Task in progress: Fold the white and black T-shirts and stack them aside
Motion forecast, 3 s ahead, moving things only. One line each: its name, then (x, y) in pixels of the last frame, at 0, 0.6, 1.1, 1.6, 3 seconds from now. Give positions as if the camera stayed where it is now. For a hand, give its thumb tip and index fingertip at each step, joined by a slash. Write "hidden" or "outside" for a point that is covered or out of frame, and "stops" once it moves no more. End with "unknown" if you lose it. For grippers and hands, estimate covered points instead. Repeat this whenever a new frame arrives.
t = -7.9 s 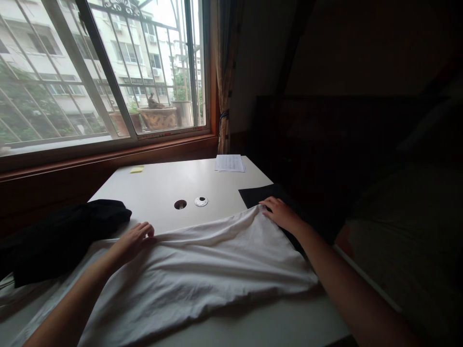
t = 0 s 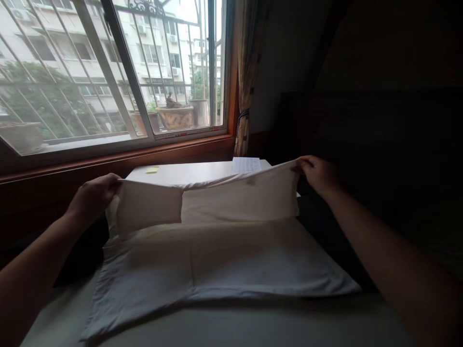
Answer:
white T-shirt: (213, 243) (212, 237) (212, 238) (211, 241) (209, 253)
left hand: (119, 186)/(123, 186) (150, 176)/(150, 176) (147, 257)/(151, 252) (95, 331)/(121, 312) outside/(113, 343)
right hand: (298, 160)/(295, 161) (269, 161)/(266, 162) (272, 237)/(268, 235) (338, 300)/(323, 284) (340, 303)/(337, 293)

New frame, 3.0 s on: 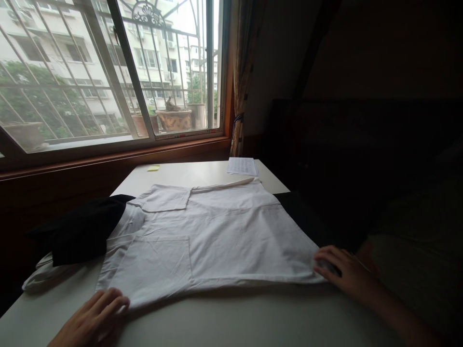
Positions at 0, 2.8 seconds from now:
white T-shirt: (208, 236) (216, 249)
left hand: (117, 316)/(128, 306) (115, 217)/(114, 219)
right hand: (316, 269)/(315, 264) (331, 196)/(329, 195)

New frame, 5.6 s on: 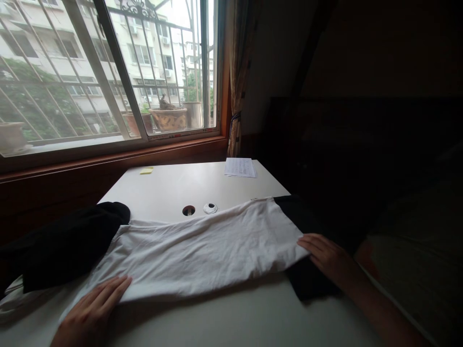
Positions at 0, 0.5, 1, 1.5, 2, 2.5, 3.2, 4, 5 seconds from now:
white T-shirt: (206, 251) (202, 253) (214, 281) (210, 266) (207, 272) (205, 275) (207, 282) (210, 276) (209, 263)
right hand: (313, 251)/(297, 243) (370, 206)/(357, 196) (311, 198)/(310, 196) (270, 244)/(263, 234) (271, 274)/(263, 262) (273, 301)/(258, 301) (280, 303)/(278, 307) (282, 210)/(286, 215) (274, 209)/(272, 210)

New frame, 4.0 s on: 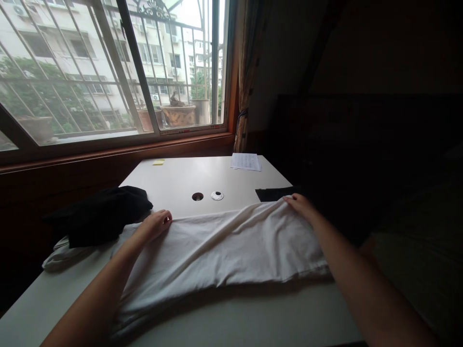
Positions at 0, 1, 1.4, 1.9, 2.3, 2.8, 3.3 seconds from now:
white T-shirt: (217, 251) (217, 239) stops
left hand: (170, 220)/(171, 222) (174, 214)/(175, 217) (174, 214)/(175, 217) (206, 273)/(211, 263) (198, 271)/(200, 277) (191, 275)/(200, 271) (146, 287)/(148, 295)
right hand: (284, 198)/(288, 203) (277, 196)/(275, 198) (295, 205)/(297, 208) (312, 224)/(314, 226) (325, 238)/(324, 235) (326, 266)/(319, 260) (342, 244)/(337, 237)

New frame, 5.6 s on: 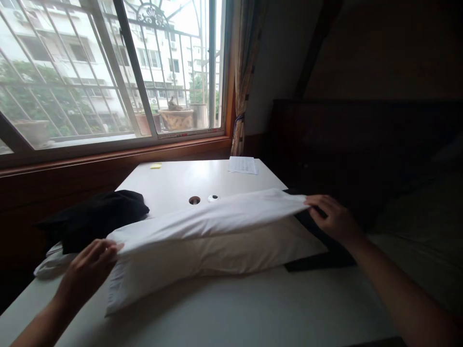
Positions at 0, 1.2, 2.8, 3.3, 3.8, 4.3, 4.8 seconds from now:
white T-shirt: (208, 236) (212, 243) (213, 243) (213, 245) (215, 244) (174, 259) (169, 269)
left hand: (112, 253)/(120, 252) (114, 291)/(126, 276) (153, 235)/(151, 222) (120, 282)/(125, 264) (122, 301)/(129, 287) (107, 296)/(118, 282) (121, 276)/(121, 263)
right hand: (310, 208)/(303, 204) (306, 247)/(299, 243) (280, 206)/(280, 198) (304, 233)/(309, 238) (316, 206)/(312, 209) (147, 250)/(145, 241) (215, 279)/(209, 262)

